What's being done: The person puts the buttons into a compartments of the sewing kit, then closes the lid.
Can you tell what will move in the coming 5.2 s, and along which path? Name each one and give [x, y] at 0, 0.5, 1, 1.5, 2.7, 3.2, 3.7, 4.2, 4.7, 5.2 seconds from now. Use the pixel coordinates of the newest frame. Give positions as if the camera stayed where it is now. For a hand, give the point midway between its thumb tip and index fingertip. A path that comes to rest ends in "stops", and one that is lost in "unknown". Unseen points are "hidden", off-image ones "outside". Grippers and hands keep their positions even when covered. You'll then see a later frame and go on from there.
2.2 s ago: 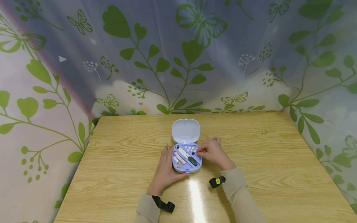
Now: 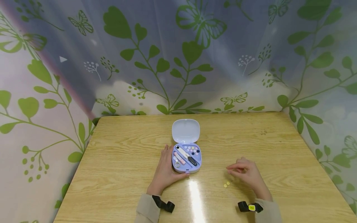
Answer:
yellow button: [228, 183] [228, 183] [228, 183] [228, 182] [223, 177] [219, 168] [211, 161] [200, 155] [196, 156] [195, 156]
right hand: [226, 168] [226, 175] [226, 178] [226, 178] [222, 173] [218, 166] [211, 159] [200, 153] [195, 154] [194, 154]

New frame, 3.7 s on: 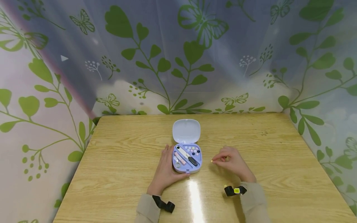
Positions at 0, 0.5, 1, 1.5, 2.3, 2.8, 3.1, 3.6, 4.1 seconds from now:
yellow button: [212, 161] [200, 155] [196, 156] stops
right hand: [211, 159] [200, 154] [195, 154] [195, 154] [196, 152] [202, 151] [209, 153] [220, 161] [225, 175]

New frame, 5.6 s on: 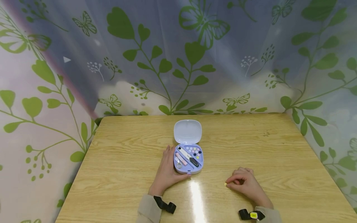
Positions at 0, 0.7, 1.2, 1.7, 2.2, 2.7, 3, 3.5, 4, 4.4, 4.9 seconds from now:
yellow button: [226, 184] [225, 183] [225, 181] [223, 177] [218, 170] [211, 162] [206, 158] [201, 158] stops
right hand: [224, 180] [224, 179] [224, 178] [221, 174] [218, 168] [210, 160] [206, 156] [201, 156] stops

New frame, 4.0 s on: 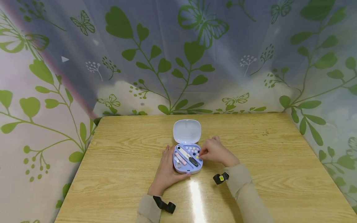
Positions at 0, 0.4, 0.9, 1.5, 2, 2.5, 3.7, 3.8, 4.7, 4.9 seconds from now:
pale lavender sewing kit lid: [187, 131] [187, 131] [187, 131] [187, 131] [187, 131] [187, 131] [187, 138] [187, 139] [187, 150] [188, 152]
right hand: [198, 156] [199, 155] [198, 155] [201, 141] [206, 127] [201, 124] [196, 136] [196, 136] [195, 147] [196, 150]

